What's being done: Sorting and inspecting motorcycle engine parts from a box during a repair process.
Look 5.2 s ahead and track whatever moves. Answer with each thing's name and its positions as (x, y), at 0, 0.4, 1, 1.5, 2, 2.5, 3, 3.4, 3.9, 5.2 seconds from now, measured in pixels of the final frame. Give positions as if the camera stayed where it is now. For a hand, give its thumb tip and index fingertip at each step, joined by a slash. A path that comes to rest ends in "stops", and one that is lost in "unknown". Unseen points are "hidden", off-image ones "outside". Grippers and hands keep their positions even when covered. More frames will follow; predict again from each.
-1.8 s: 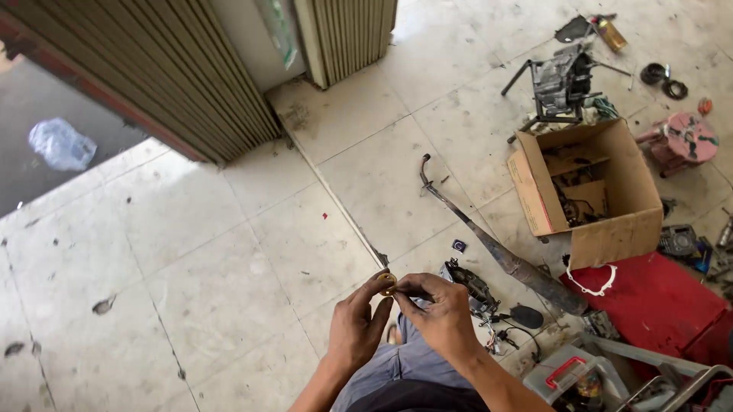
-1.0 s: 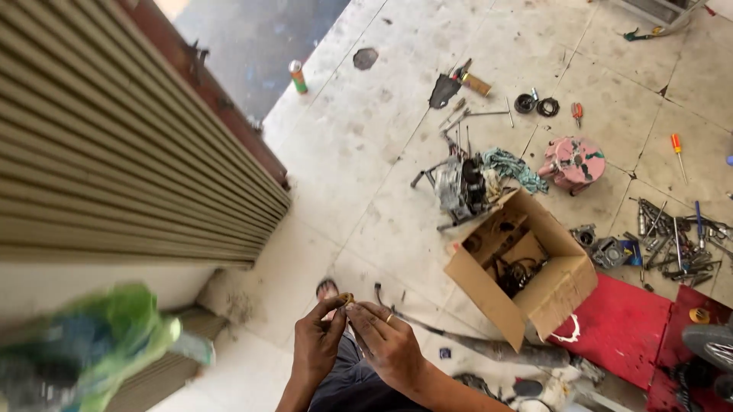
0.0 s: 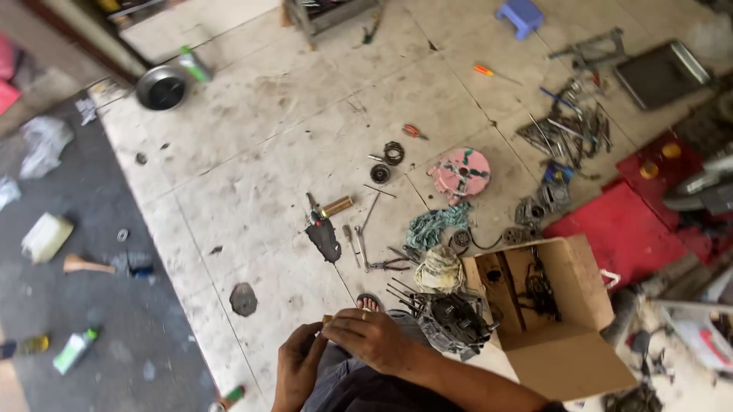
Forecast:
small yellow ring: (328, 319) (408, 221) (505, 238) (543, 316) (484, 340) (437, 302) (429, 304) (520, 318) (561, 281) (556, 320)
pink plastic stool: (463, 173) (463, 173) (463, 173) (463, 173) (457, 261) (465, 256) stops
left hand: (325, 340)/(327, 330) (386, 240)/(395, 234) (472, 233)/(479, 235) (524, 295)/(523, 297) (488, 337)/(485, 338) (442, 297)/(440, 301) (432, 298)/(430, 304) (520, 312)/(522, 318) (558, 276)/(560, 281) (556, 315)/(558, 318)
right hand: (333, 338)/(324, 329) (413, 235)/(411, 218) (509, 249)/(521, 238) (546, 322)/(562, 327) (459, 269)/(456, 277) (390, 278)/(389, 294) (375, 243)/(354, 256) (394, 280)/(388, 295) (442, 293)/(454, 308) (496, 310)/(502, 321)

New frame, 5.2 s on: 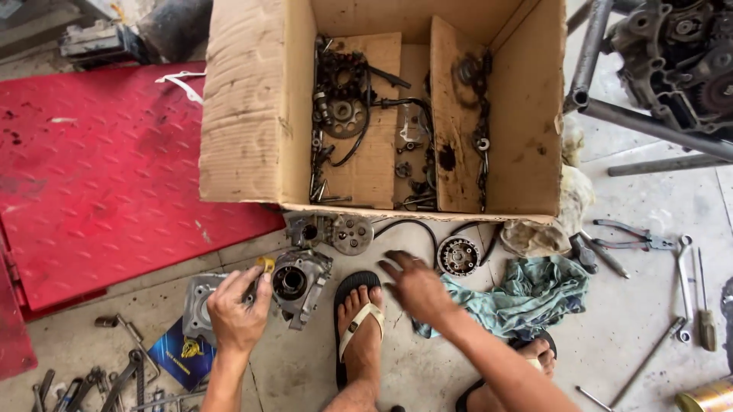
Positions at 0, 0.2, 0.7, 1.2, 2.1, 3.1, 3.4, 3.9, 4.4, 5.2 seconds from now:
small yellow ring: (266, 264) (265, 264) (337, 268) (361, 257) (364, 253) (456, 288) (533, 278) (506, 231) stops
teal rag: (521, 298) (521, 298) (521, 298) (492, 282) (602, 302) (604, 315) stops
stained yellow-white rag: (552, 217) (552, 217) (552, 217) (552, 217) (552, 217) (645, 260) (629, 242) stops
black round rotor with holes: hidden hidden hidden hidden hidden (528, 230) (520, 218) (512, 230) (522, 225) (518, 229)
left hand: (265, 278)/(258, 267) (264, 279)/(259, 268) (332, 286)/(331, 273) (354, 271)/(351, 262) (352, 270)/(351, 262) (449, 300)/(454, 287) (529, 284)/(518, 279) (501, 239)/(497, 236) (499, 238)/(502, 234) (502, 236)/(504, 236)
right hand: (387, 285)/(379, 259) (361, 273)/(356, 249) (449, 236)/(443, 218) (525, 304)/(547, 255) (645, 332)/(645, 303) (576, 264)/(603, 231) (526, 233)/(538, 210) (554, 250)/(556, 237) (538, 254)/(533, 243) (530, 260)/(525, 240)

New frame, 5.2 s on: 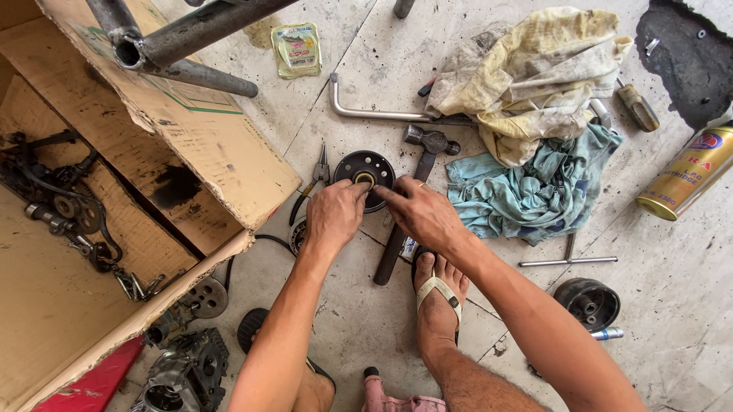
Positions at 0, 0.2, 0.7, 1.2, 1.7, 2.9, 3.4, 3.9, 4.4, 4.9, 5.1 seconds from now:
black round rotor with holes: (364, 180) (365, 182) (368, 182) (359, 178) (359, 178) (358, 182) (357, 184) (358, 183) (361, 186) (348, 198) (348, 198)
small metal screws: hidden hidden hidden (347, 208) (342, 218) hidden hidden hidden hidden (338, 179) (333, 181)
left hand: (360, 192)/(367, 187) (355, 190)/(355, 173) (365, 190)/(363, 183) (311, 181)/(345, 172) (326, 187)/(351, 184) (356, 190)/(338, 183) (352, 190)/(334, 179) (355, 189)/(336, 180) (352, 179)/(338, 163) (326, 156)/(342, 145) (323, 155)/(340, 147)
right hand: (395, 206)/(377, 188) (401, 200)/(398, 168) (393, 201)/(395, 170) (373, 210)/(367, 200) (378, 201)/(361, 195) (363, 175)/(336, 159) (367, 184)/(343, 160) (366, 189)/(348, 164) (379, 179)/(364, 154) (346, 188)/(337, 183) (352, 188)/(341, 185)

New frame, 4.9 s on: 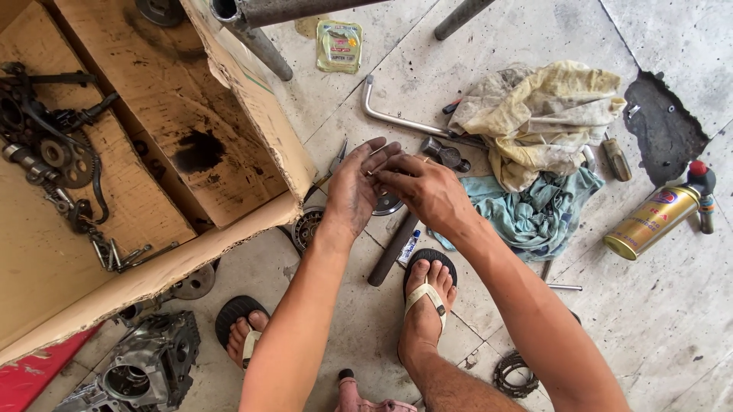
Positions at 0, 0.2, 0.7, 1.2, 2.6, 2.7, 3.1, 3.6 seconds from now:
left hand: (365, 149)/(380, 141) (363, 148)/(377, 143) (370, 189)/(344, 181) (368, 191)/(352, 173) (377, 189)/(369, 160) (380, 175)/(365, 153) (387, 152)/(393, 149) (375, 193)/(348, 174)
right hand: (387, 185)/(379, 177) (391, 185)/(380, 181) (399, 196)/(389, 190) (393, 190)/(384, 184) (407, 180)/(399, 165) (413, 188)/(407, 169) (394, 185)/(382, 180) (403, 189)/(395, 180)

